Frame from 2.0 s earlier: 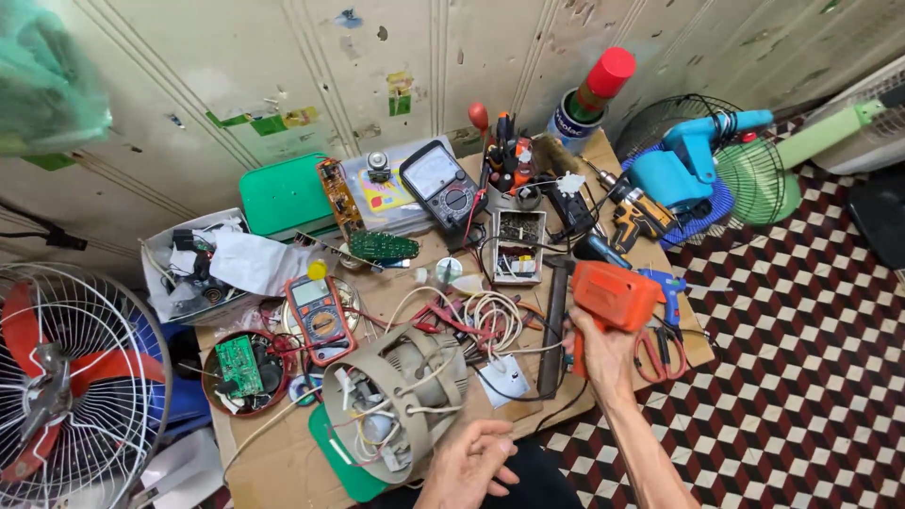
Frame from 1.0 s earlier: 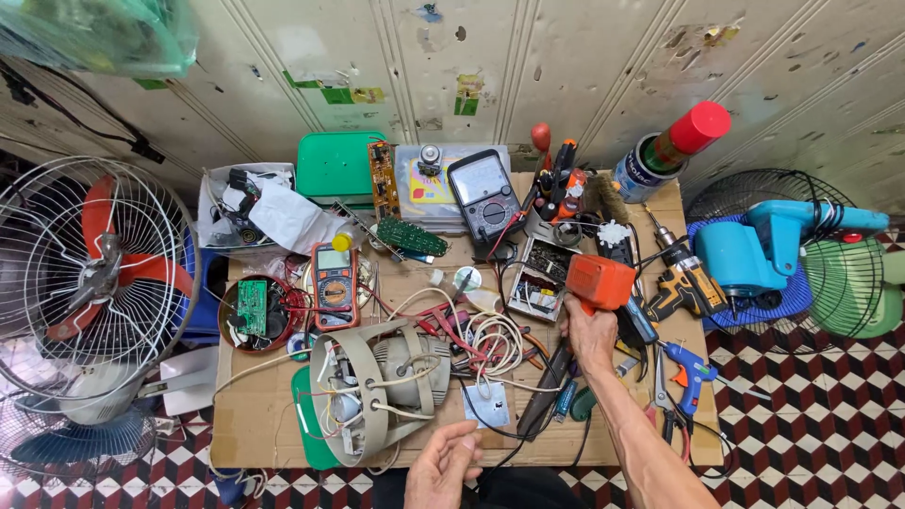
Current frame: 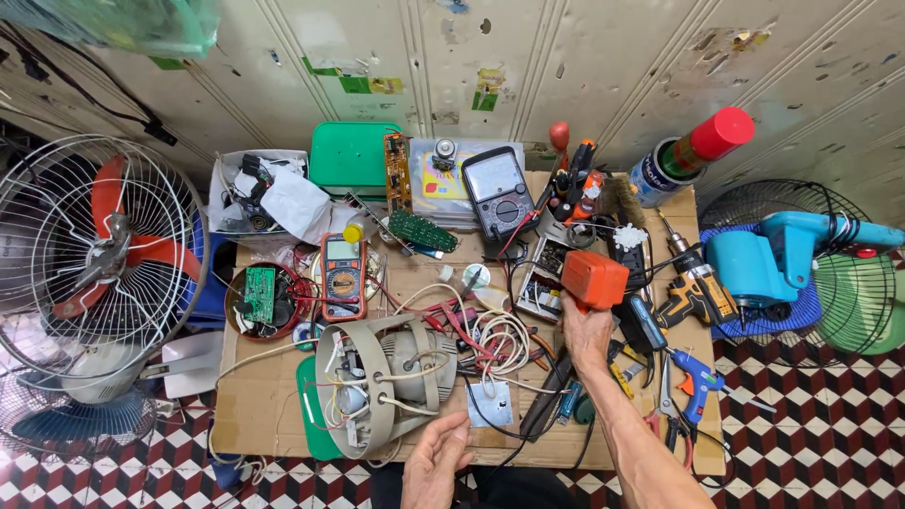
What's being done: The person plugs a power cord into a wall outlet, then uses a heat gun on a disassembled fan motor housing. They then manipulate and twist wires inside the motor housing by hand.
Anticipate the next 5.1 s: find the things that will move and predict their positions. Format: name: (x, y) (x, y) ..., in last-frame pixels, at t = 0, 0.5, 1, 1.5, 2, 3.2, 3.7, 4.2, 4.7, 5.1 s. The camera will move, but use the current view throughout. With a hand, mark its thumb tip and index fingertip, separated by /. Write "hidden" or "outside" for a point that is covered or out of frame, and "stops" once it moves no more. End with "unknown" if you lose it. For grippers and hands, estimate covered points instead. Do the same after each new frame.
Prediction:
orange soldering gun: (594, 281) (616, 302) (506, 445) (422, 435) (417, 428) stops
beige fan motor housing with wires: (383, 382) (383, 382) (384, 390) (369, 390) (361, 391) (368, 387) stops
left hand: (460, 431)/(464, 418) (373, 473)/(386, 459) (319, 401)/(333, 387) (326, 393)/(340, 382) (322, 394)/(334, 383) (322, 392)/(331, 385) (323, 391)/(332, 384) (323, 391)/(333, 383) (323, 390)/(333, 383) (318, 391)/(324, 375)
right hand: (564, 292)/(573, 293) (578, 309)/(580, 305) (457, 449)/(471, 428) (386, 459)/(393, 452) (380, 451)/(387, 452) (378, 450)/(386, 443) stops

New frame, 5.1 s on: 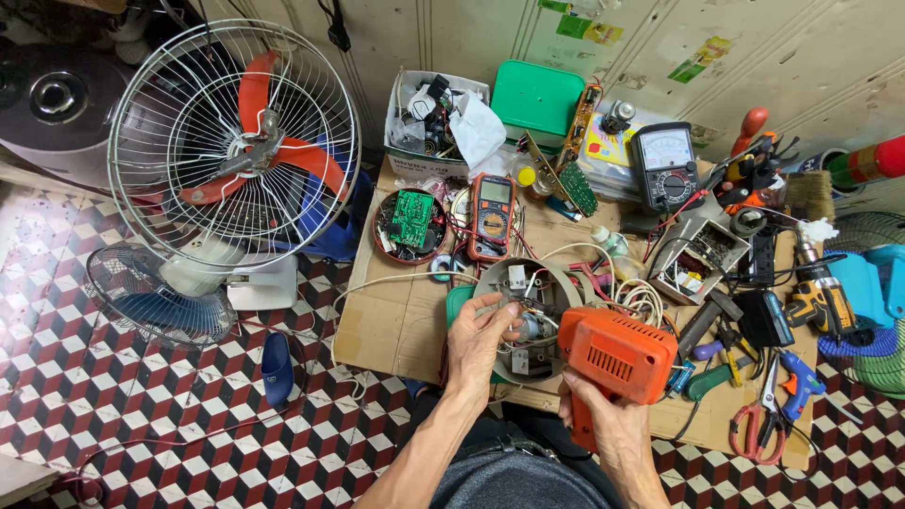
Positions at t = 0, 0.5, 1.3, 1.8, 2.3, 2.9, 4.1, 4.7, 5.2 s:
orange soldering gun: (615, 358) (614, 356) (650, 372) (712, 462) (766, 418) (775, 396) (777, 372) stops
beige fan motor housing with wires: (527, 317) (527, 317) (533, 319) (533, 297) stops
left hand: (512, 308)/(501, 296) (514, 308)/(499, 295) (516, 311)/(500, 297) (496, 320)/(492, 313) (399, 314)/(423, 330) (625, 399)/(618, 405) (650, 497)/(649, 497) outside outside
right hand: (570, 373)/(572, 371) (571, 372)/(570, 370) (601, 381)/(606, 367) (711, 475)/(740, 486) (780, 445)/(823, 437) (784, 416)/(821, 403) outside outside outside

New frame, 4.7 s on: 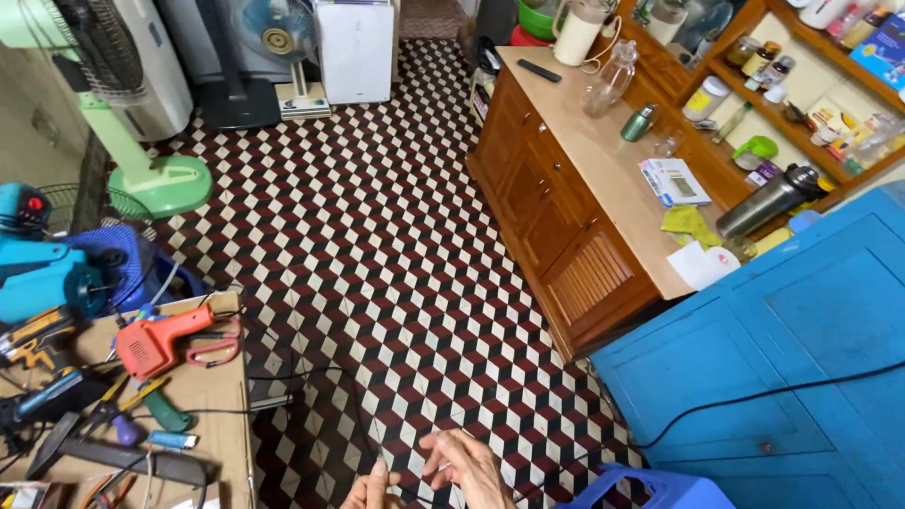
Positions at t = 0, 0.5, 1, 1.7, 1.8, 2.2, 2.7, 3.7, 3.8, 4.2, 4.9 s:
left hand: (380, 464)/(390, 475) (433, 438)/(428, 439) (480, 439)/(493, 440) outside outside outside outside outside outside outside outside
right hand: (447, 429)/(429, 454) (485, 410)/(463, 441) (548, 438)/(521, 441) (424, 468)/(399, 484) (410, 482)/(387, 501) outside outside outside outside outside outside

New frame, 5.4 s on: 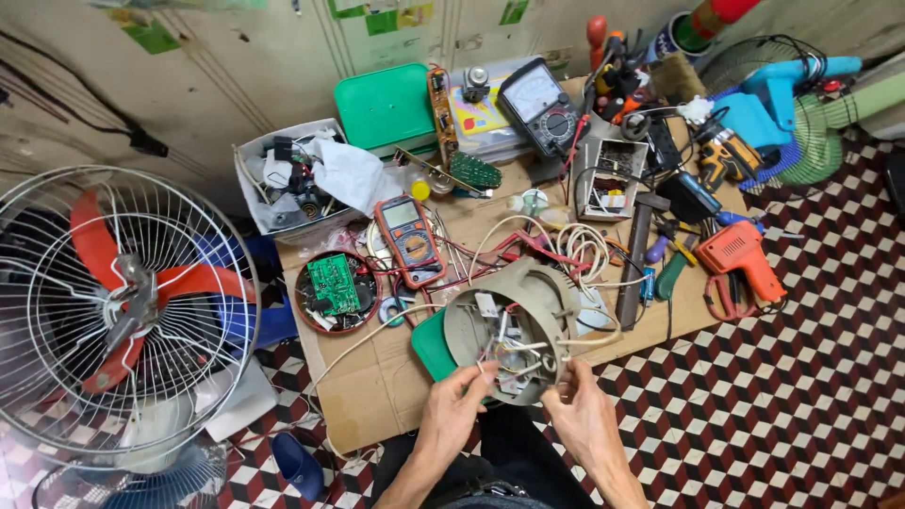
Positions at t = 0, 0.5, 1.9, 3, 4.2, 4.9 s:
beige fan motor housing with wires: (512, 332) (501, 324) (492, 312) (494, 314) (492, 309) (494, 319)
left hand: (488, 377)/(498, 368) (472, 355)/(474, 339) (467, 359)/(471, 354) (485, 389)/(489, 381) (478, 380)/(484, 362) (470, 377)/(471, 353)
right hand: (553, 388)/(567, 366) (543, 382)/(559, 350) (497, 387)/(496, 375) (498, 391)/(501, 366) (512, 399)/(502, 380) (525, 371)/(518, 365)

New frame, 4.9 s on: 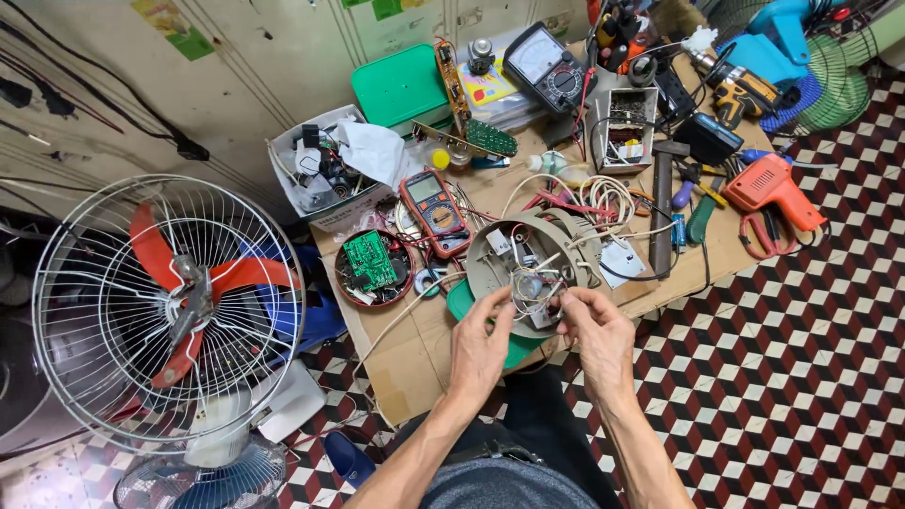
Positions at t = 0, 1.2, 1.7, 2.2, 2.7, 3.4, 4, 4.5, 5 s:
left hand: (514, 308)/(512, 288) (516, 250)/(518, 255) (518, 250)/(518, 260) (517, 243)/(523, 253) (524, 248)/(525, 262) (517, 262)/(521, 268) (518, 260)/(517, 266) (509, 250)/(514, 256) (529, 286)/(526, 263)
right hand: (567, 297)/(560, 295) (532, 298)/(542, 272) (530, 278)/(530, 276) (529, 280)/(530, 284) (535, 275)/(530, 280) (530, 283)/(529, 280) (533, 287)/(529, 281) (558, 323)/(558, 317) (585, 304)/(579, 300)

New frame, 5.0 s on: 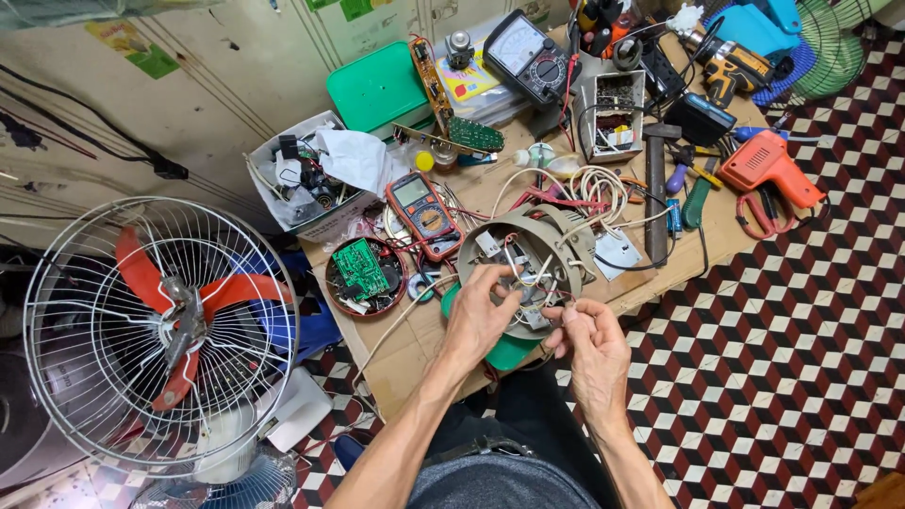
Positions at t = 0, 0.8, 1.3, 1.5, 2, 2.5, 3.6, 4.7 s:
beige fan motor housing with wires: (523, 269) (523, 277) (531, 270) (534, 267) (545, 266) (533, 263) (519, 272) (520, 276)
left hand: (517, 294)/(514, 270) (523, 279)/(522, 272) (517, 266)/(520, 263) (514, 262)/(517, 257) (506, 252)/(516, 253) (507, 258)/(513, 252) (502, 265)/(512, 257) (500, 299)/(504, 298)

